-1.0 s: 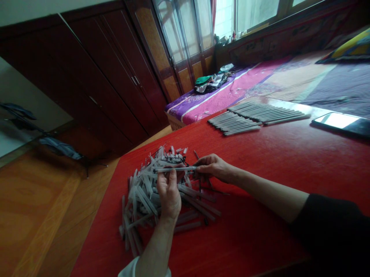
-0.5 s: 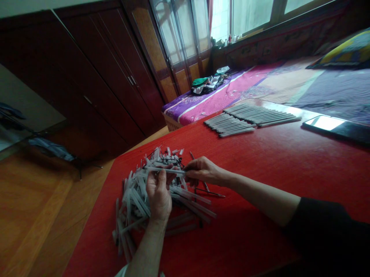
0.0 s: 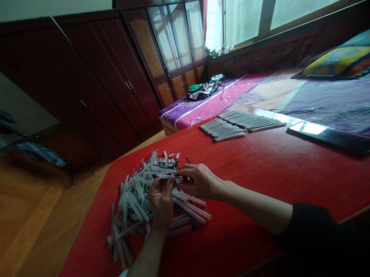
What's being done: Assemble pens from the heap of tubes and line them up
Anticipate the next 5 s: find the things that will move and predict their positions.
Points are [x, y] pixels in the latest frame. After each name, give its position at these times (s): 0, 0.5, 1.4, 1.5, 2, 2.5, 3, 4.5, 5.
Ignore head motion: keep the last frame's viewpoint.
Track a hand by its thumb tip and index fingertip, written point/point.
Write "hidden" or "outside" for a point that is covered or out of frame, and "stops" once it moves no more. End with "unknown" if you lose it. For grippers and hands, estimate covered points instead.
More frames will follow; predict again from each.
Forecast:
translucent grey pen: [172, 178] [226, 144] [230, 138] [231, 138] stops
left hand: [173, 178]/[172, 176] [181, 178]/[174, 166] [174, 175]/[169, 165] [174, 175]/[169, 166] [174, 175]/[169, 166] [173, 175]/[169, 167] [162, 175]/[159, 169] [164, 174]/[167, 169] [163, 175]/[167, 169]
right hand: [178, 184]/[175, 179] [231, 143]/[230, 146] [229, 139]/[228, 141] [224, 139]/[220, 140] [226, 141]/[220, 140] [241, 137]/[241, 139] [202, 158]/[204, 160] [204, 161]/[204, 163] [204, 161]/[206, 162]

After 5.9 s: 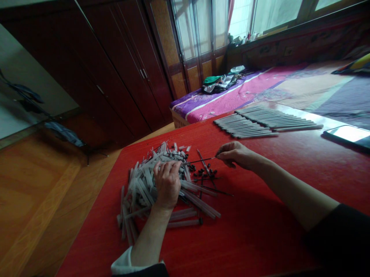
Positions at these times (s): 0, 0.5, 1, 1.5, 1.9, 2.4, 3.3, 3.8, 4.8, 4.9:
translucent grey pen barrel: [180, 165] [177, 164] [186, 170] [190, 171] [190, 171] stops
left hand: [176, 169]/[182, 162] [180, 168]/[181, 163] [188, 173]/[189, 167] [192, 174]/[195, 169] [190, 176]/[194, 168] [195, 176]/[198, 168] [195, 175]/[198, 168] [190, 176]/[196, 167] stops
right hand: [218, 157]/[218, 159] [210, 161]/[208, 163] [217, 171]/[218, 173] [208, 160]/[206, 158] [207, 160]/[208, 158] [207, 159]/[207, 157] [205, 163]/[204, 162] [202, 164]/[203, 167] [204, 162]/[202, 165] [203, 163]/[205, 169]

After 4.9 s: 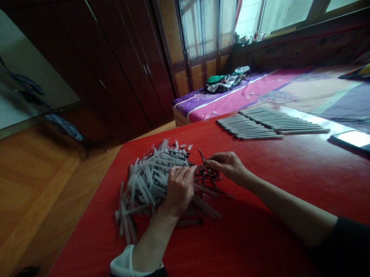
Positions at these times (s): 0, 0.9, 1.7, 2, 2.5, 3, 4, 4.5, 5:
translucent grey pen barrel: [195, 168] [195, 169] [195, 170] [195, 170] [191, 168] [177, 162] [175, 163] [180, 164] [181, 165]
translucent pen cap: hidden hidden hidden hidden hidden [182, 146] [201, 161] [201, 164] [201, 165]
left hand: [192, 175]/[198, 167] [193, 174]/[198, 167] [193, 175]/[197, 168] [193, 175]/[197, 167] [191, 174]/[196, 166] [181, 167]/[183, 160] [174, 161]/[170, 158] [177, 162]/[172, 160] [180, 164]/[176, 162]
right hand: [206, 162]/[207, 168] [206, 161]/[205, 166] [205, 162]/[209, 171] [205, 163]/[209, 172] [201, 162]/[206, 169] [190, 148]/[188, 150] [202, 163]/[202, 161] [200, 166]/[198, 165] [201, 167]/[198, 166]

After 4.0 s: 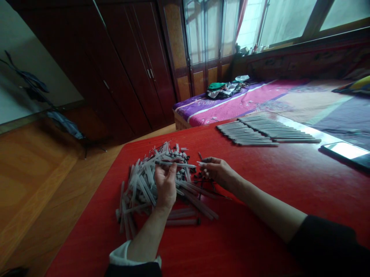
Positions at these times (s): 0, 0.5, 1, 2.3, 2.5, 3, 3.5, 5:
translucent grey pen barrel: [178, 165] [182, 166] [184, 166] [211, 173] [237, 161] [260, 147] stops
left hand: [176, 163]/[172, 160] [179, 164]/[174, 162] [182, 166]/[178, 164] [195, 171]/[193, 165] [190, 169]/[189, 164] [184, 166]/[184, 163] [180, 166]/[180, 161] [189, 172]/[189, 168]
right hand: [202, 166]/[202, 164] [200, 168]/[198, 167] [201, 170]/[198, 169] [209, 173]/[210, 178] [242, 163]/[238, 166] [263, 146]/[259, 149] [226, 157]/[225, 159] [211, 168]/[210, 168]

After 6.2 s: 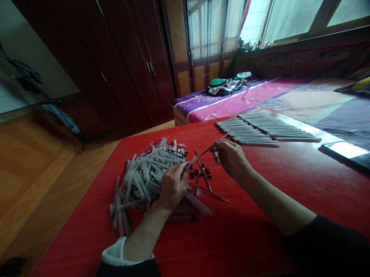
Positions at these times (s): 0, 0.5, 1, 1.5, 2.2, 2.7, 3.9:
translucent grey pen barrel: [188, 165] [190, 166] [189, 164] [179, 160] [185, 165] [185, 166] [191, 166]
thin ink refill: [212, 146] [212, 147] [201, 151] hidden hidden hidden hidden
small black pen tip: hidden hidden hidden hidden hidden [204, 167] [202, 155]
left hand: [188, 171]/[190, 164] [189, 171]/[191, 165] [189, 170]/[190, 165] [183, 166]/[181, 162] [186, 172]/[186, 165] [187, 171]/[186, 166] [191, 173]/[192, 166]
right hand: [216, 143]/[217, 146] [213, 144]/[215, 147] [203, 154]/[200, 156] [208, 168]/[208, 169] [207, 171]/[206, 171] [207, 170]/[206, 172] [204, 157]/[202, 155]

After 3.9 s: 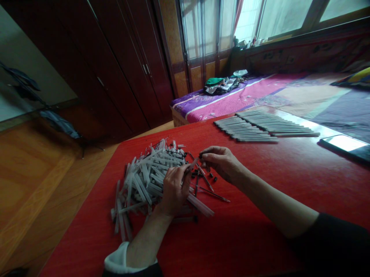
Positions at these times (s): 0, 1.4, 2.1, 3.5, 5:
right hand: [202, 156]/[200, 155] [198, 157]/[197, 160] stops

